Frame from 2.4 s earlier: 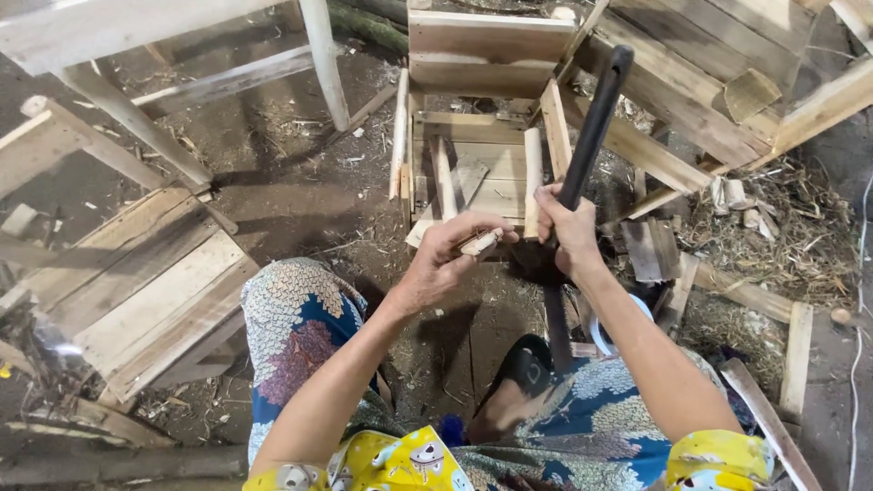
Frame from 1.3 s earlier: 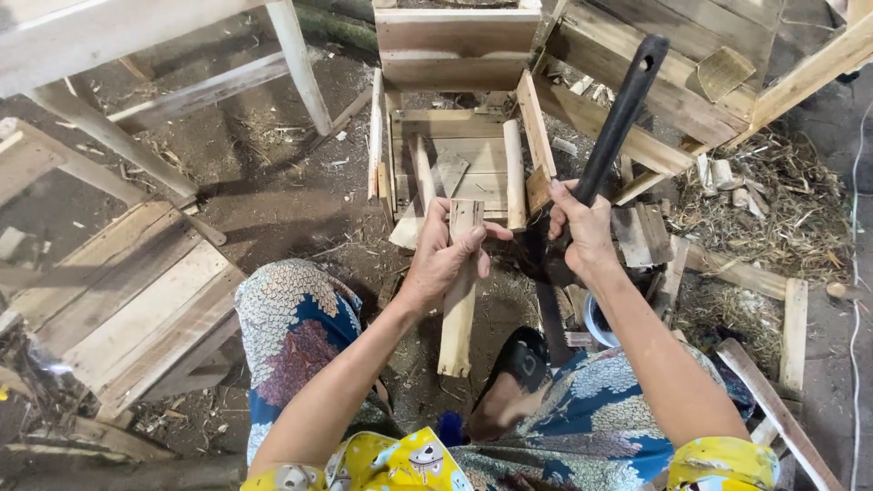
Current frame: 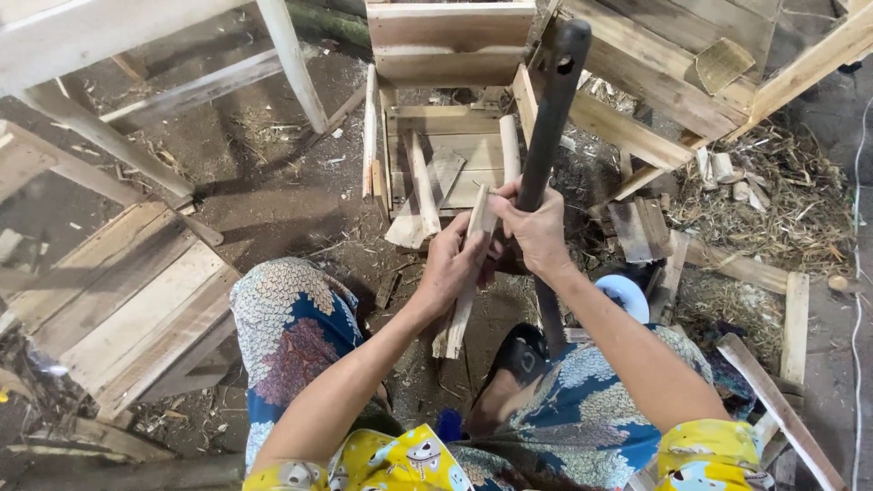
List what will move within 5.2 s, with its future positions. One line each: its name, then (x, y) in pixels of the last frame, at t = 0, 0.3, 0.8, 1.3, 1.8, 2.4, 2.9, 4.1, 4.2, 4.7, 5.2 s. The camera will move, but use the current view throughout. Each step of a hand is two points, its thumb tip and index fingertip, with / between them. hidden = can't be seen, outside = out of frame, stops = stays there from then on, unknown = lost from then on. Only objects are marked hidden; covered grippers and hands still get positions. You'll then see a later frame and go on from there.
black claw hammer: (540, 157) (551, 157) (683, 142) (637, 138) (516, 226) (478, 222) (472, 235) (481, 232) (474, 235) (458, 225) (484, 205)
narrow wooden slat with nails: (467, 273) (470, 270) (458, 276) (450, 260) (412, 233) (378, 244) (372, 253) (379, 238) (377, 241) (374, 242) (382, 259)
left hand: (480, 230)/(492, 218) (487, 223)/(496, 206) (483, 232)/(490, 207) (465, 214)/(468, 193) (420, 195)/(418, 176) (392, 205)/(398, 188) (390, 214)/(397, 218) (398, 214)/(392, 216) (392, 212)/(387, 214) (389, 225)/(382, 230) (392, 214)/(395, 188)
right hand: (490, 201)/(498, 195) (499, 192)/(506, 189) (649, 127)/(640, 151) (580, 142)/(584, 129) (504, 208)/(496, 170) (488, 206)/(480, 204) (492, 193)/(472, 212) (495, 208)/(481, 222) (488, 207)/(477, 226) (466, 229)/(473, 212) (491, 193)/(490, 201)

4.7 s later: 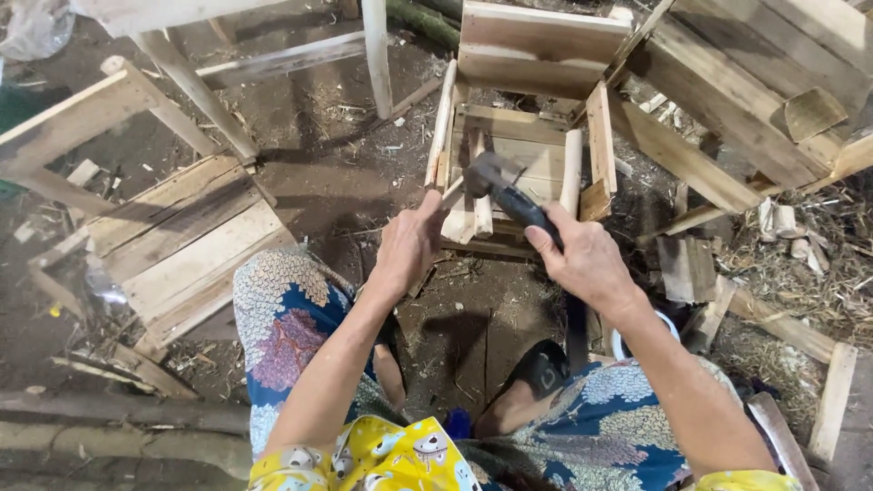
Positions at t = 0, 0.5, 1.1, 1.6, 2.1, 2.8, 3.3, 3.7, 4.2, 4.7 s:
black claw hammer: (543, 226) (568, 211) (508, 170) (539, 186) (539, 186) (539, 186) (539, 186) (539, 186) (539, 186) (540, 193)
narrow wooden slat with nails: (434, 229) (438, 247) (461, 244) (466, 249) (478, 258) (494, 237) (464, 254) (490, 259) (484, 249) (483, 262)
left hand: (452, 215)/(443, 219) (458, 204)/(463, 180) (482, 211)/(487, 172) (490, 207)/(501, 177) (511, 213)/(524, 190) (505, 229)/(527, 198) (492, 229)/(523, 196) (517, 220)/(520, 192) (506, 208)/(507, 178) (493, 214)/(489, 189)
right hand: (529, 232)/(537, 216) (558, 201)/(554, 208) (514, 190)/(522, 173) (507, 182)/(507, 167) (523, 196)/(530, 194) (544, 192)/(550, 199) (534, 209)/(537, 207) (537, 207)/(545, 184) (535, 185)/(542, 158) (524, 229)/(528, 190)

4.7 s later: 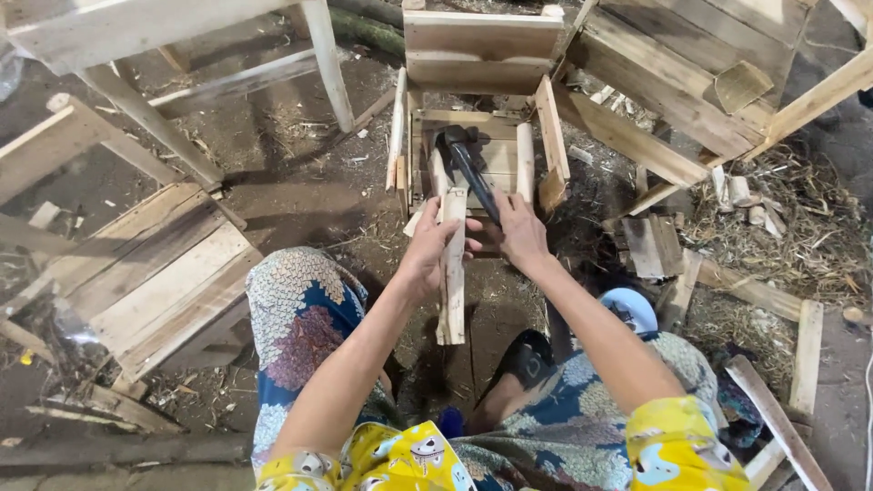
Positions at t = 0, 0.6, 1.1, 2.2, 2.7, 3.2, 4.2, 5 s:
black claw hammer: (483, 194) (493, 201) (536, 219) (525, 235) (525, 241) (535, 239) (526, 234) (527, 237)
narrow wooden slat with nails: (453, 266) (434, 277) (454, 258) (462, 271) (460, 274) (459, 270) (466, 271) (458, 272)
round wooden stick: (439, 173) (439, 173) (471, 174) (474, 151) stops
left hand: (457, 219)/(452, 195) (440, 234)/(434, 215) (463, 222)/(465, 215) (465, 233)/(466, 233) (469, 236)/(470, 242) (468, 232)/(470, 238) (472, 236)/(470, 226) (472, 241)/(468, 221)
right hand: (493, 231)/(492, 194) (493, 214)/(500, 207) (528, 242)/(536, 243) (527, 270)/(532, 264) (526, 274)/(531, 267) (532, 263)/(535, 259) (520, 249)/(518, 250) (521, 258)/(525, 259)

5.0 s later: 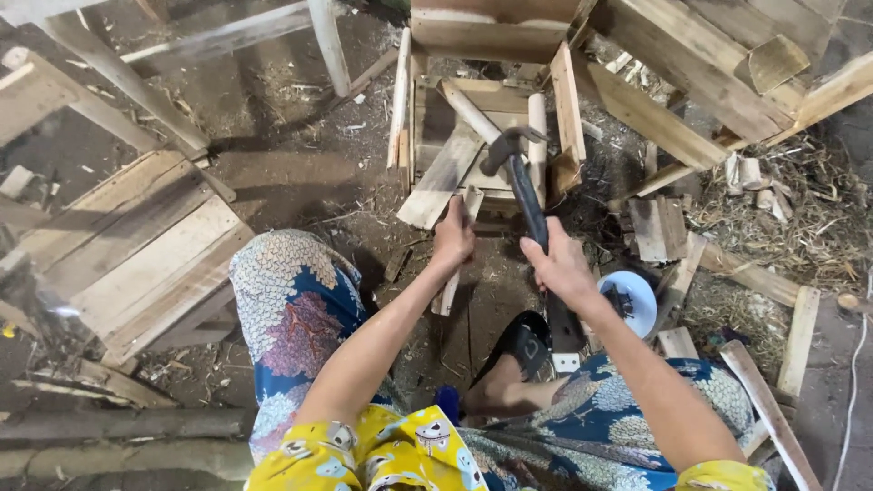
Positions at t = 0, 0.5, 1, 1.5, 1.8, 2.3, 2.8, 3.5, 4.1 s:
black claw hammer: (535, 221) (527, 215) (543, 218) (525, 232) (529, 226) (529, 225) (502, 173) (487, 218) (480, 188)
narrow wooden slat with nails: (456, 252) (456, 252) (462, 253) (464, 253) (462, 252) (463, 255) (445, 245) (428, 268) (412, 240)
left hand: (472, 220)/(467, 199) (468, 216)/(464, 197) (474, 217)/(471, 203) (472, 218)/(470, 204) (470, 217)/(467, 202) (472, 216)/(471, 202) (455, 186)/(469, 164) (409, 171)/(476, 177) (401, 168)/(442, 144)
right hand: (525, 241)/(529, 242) (520, 240)/(524, 238) (532, 244)/(533, 245) (519, 256)/(525, 255) (519, 255)/(526, 252) (519, 245)/(523, 244) (507, 195)/(509, 165) (489, 217)/(470, 199) (464, 155)/(458, 149)

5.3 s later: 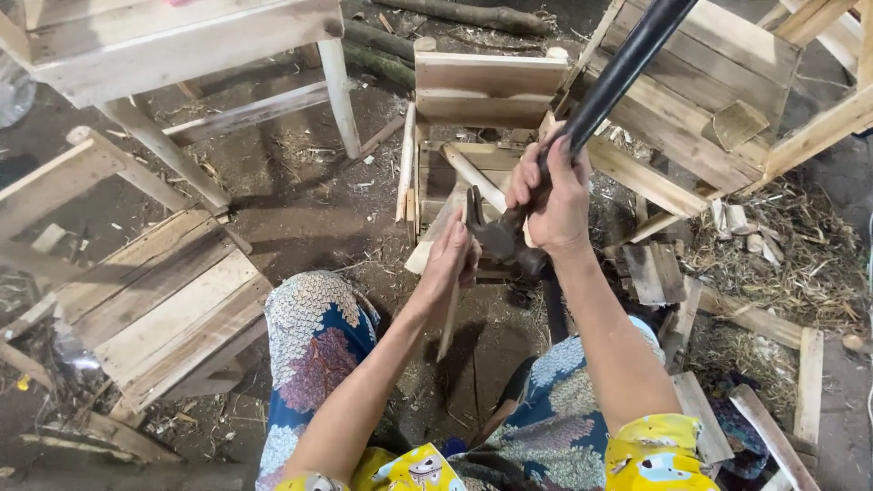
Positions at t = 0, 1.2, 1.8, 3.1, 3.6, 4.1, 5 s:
black claw hammer: (576, 130) (645, 210) (669, 203) (699, 200) (671, 200) (612, 194) (565, 199)
narrow wooden slat with nails: (456, 286) (496, 324) (491, 304) (479, 317) (478, 321) (470, 332) (478, 306)
left hand: (461, 222)/(468, 201) (474, 251)/(470, 231) (505, 254)/(505, 220) (518, 275)/(531, 239) (518, 285)/(520, 241) (513, 296)/(511, 255) (504, 272)/(512, 216)
right hand: (568, 140)/(548, 145) (604, 205)/(597, 211) (632, 197)/(613, 231) (670, 201)/(665, 227) (607, 217)/(609, 235) (551, 215)/(562, 236) (520, 225)/(522, 223)

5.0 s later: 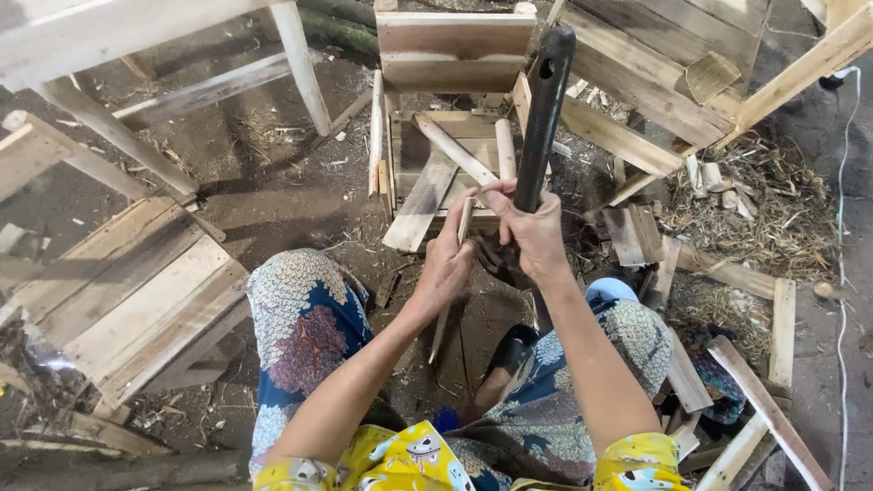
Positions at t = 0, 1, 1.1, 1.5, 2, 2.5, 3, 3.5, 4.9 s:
black claw hammer: (533, 164) (601, 145) (585, 149) (624, 174) (646, 180) (676, 219) (694, 223) (665, 208) (828, 281)
narrow wooden slat with nails: (452, 280) (450, 281) (452, 283) (464, 286) (465, 295) (472, 308) (471, 301) (469, 293) (568, 328)
left hand: (475, 244)/(481, 185) (475, 257)/(482, 199) (478, 259)/(486, 200) (485, 258)/(475, 203) (490, 242)/(478, 209) (501, 267)/(497, 217) (506, 245)/(513, 221) (497, 227)/(486, 211) (612, 269)/(614, 290)
right hand: (489, 193)/(491, 192) (544, 162)/(550, 176) (536, 162)/(542, 180) (598, 153)/(586, 186) (592, 167)/(593, 199) (609, 196)/(613, 227) (655, 201)/(650, 233) (608, 205)/(616, 227) (793, 255)/(795, 271)

